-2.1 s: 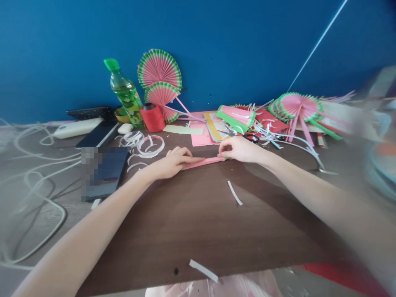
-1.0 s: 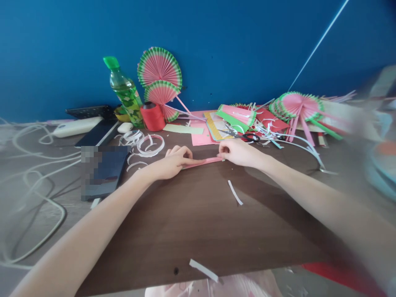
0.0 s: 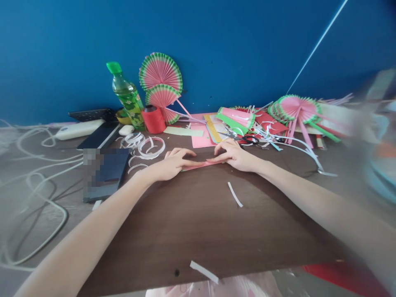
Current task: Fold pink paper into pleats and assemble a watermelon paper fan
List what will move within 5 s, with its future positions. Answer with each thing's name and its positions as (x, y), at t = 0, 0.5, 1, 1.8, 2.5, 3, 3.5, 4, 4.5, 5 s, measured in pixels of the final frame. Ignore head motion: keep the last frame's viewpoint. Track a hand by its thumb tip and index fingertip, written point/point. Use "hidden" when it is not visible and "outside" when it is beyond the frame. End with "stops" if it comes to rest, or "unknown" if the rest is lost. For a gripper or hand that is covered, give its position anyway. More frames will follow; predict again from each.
pleated pink paper with green edges: (204, 164) (204, 158) (208, 128) (211, 138) stops
white tape roll: (152, 148) (152, 148) (143, 146) (153, 122) (165, 125) (194, 142) (189, 143) (196, 148) stops
left hand: (183, 165)/(202, 166) (191, 160)/(197, 155) (168, 147)/(167, 136) (155, 126)/(150, 127) (165, 135)/(162, 125) (198, 159)/(205, 147) (197, 158)/(199, 153) (201, 164)/(206, 144) (201, 163)/(206, 156) (201, 163)/(205, 157)
right hand: (221, 157)/(207, 163) (216, 159)/(210, 153) (227, 138)/(219, 132) (232, 142)/(221, 128) (230, 143)/(219, 135) (218, 157)/(206, 140) (216, 161)/(205, 142) (214, 164)/(203, 142) (215, 163)/(202, 147) (215, 164)/(205, 157)

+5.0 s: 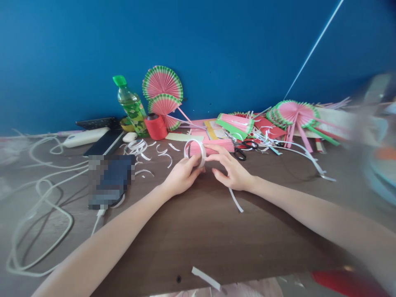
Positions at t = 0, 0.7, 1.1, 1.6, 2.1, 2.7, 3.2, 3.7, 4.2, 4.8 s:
white tape roll: (195, 154) (195, 153) (198, 155) (201, 158) (204, 160) (203, 159) (202, 158) (198, 150) (198, 150) (200, 152)
left hand: (202, 168)/(205, 162) (203, 163)/(202, 164) (207, 167)/(205, 159) (209, 168)/(198, 155) (212, 161)/(206, 155) (211, 159)/(204, 151) (202, 157)/(197, 158) (203, 160)/(195, 158) (201, 160)/(196, 161) (202, 162)/(199, 160)
right hand: (215, 170)/(205, 163) (215, 170)/(207, 156) (215, 157)/(210, 140) (212, 156)/(210, 158) (214, 149)/(211, 137) (208, 155)/(208, 156) (208, 157)/(208, 160) (208, 158)/(207, 159) (205, 160)/(209, 162) (208, 159)/(208, 162)

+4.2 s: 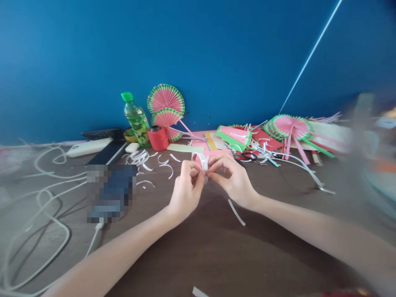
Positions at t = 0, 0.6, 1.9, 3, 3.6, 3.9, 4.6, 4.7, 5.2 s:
white tape roll: (200, 163) (202, 165) (202, 172) (205, 171) (202, 169) (200, 169) (199, 174) (200, 171) (204, 168)
left hand: (203, 173)/(199, 174) (204, 175)/(201, 173) (203, 170)/(197, 172) (206, 174)/(200, 162) (204, 171)/(206, 168) (204, 166)/(202, 170) (197, 164)/(201, 169) (197, 161)/(201, 168) (210, 176)/(211, 164)
right hand: (207, 173)/(211, 175) (210, 172)/(210, 174) (209, 174)/(210, 177) (211, 174)/(211, 176) (211, 176)/(210, 179) (209, 179)/(207, 182) (205, 187)/(204, 191) (206, 185)/(205, 188) (212, 175)/(212, 177)

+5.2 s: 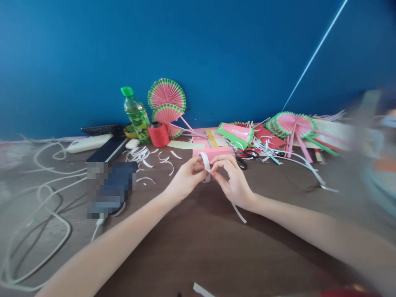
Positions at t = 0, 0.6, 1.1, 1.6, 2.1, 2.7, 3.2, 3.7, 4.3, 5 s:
left hand: (211, 173)/(212, 161) (208, 170)/(207, 161) (206, 169)/(208, 161) (210, 175)/(216, 170) (209, 177)/(213, 173) (213, 183)/(216, 182) (210, 178)/(211, 176) (208, 176)/(212, 167) stops
right hand: (213, 172)/(213, 174) (212, 173)/(212, 177) (211, 174)/(211, 174) (214, 170)/(210, 165) (212, 171)/(212, 171) (216, 165)/(207, 158) (215, 169)/(211, 157) (212, 172)/(215, 176) (214, 175)/(214, 177) (216, 181)/(215, 189)

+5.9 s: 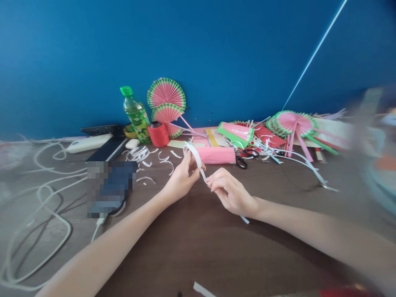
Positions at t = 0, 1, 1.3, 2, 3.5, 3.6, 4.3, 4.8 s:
white tape roll: (193, 156) (184, 157) (184, 157) (189, 155) (192, 153) (190, 153) (186, 155) (175, 156)
left hand: (200, 170)/(203, 159) (191, 172)/(194, 152) (192, 167)/(199, 160) (189, 161)/(197, 158) (190, 156)/(198, 159) (191, 155)/(198, 159) (189, 150)/(197, 151) (177, 157)/(180, 158)
right hand: (215, 187)/(213, 195) (219, 165)/(221, 167) (222, 161)/(224, 162) (219, 167)/(221, 167) (220, 171)/(224, 167) (220, 172)/(224, 169) (224, 172)/(230, 170) (226, 156)/(228, 158)

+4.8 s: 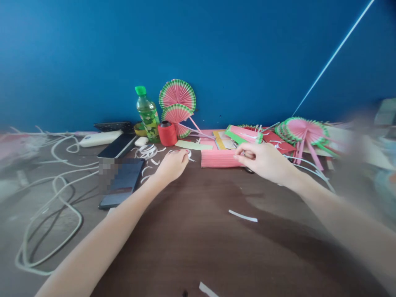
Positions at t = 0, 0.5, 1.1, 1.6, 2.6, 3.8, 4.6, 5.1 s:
pleated pink paper with green edges: (221, 158) (219, 157) (213, 155) (215, 164) (227, 201) (230, 207) (233, 170) (233, 171)
piece of white tape: hidden hidden (267, 184) (267, 191) (233, 188) (238, 191) (237, 186) (239, 185)
left hand: (186, 157)/(189, 158) (203, 167)/(205, 156) (204, 152)/(200, 149) (208, 154)/(207, 148) (234, 160)/(227, 182) (232, 179)/(236, 183) (229, 183)/(231, 189) (229, 185)/(232, 189)
right hand: (236, 158)/(238, 160) (236, 162)/(237, 162) (229, 162)/(233, 164) (225, 174)/(229, 176) (233, 167)/(240, 161) (236, 166)/(251, 164) (236, 169)/(249, 164) (236, 172)/(252, 163)

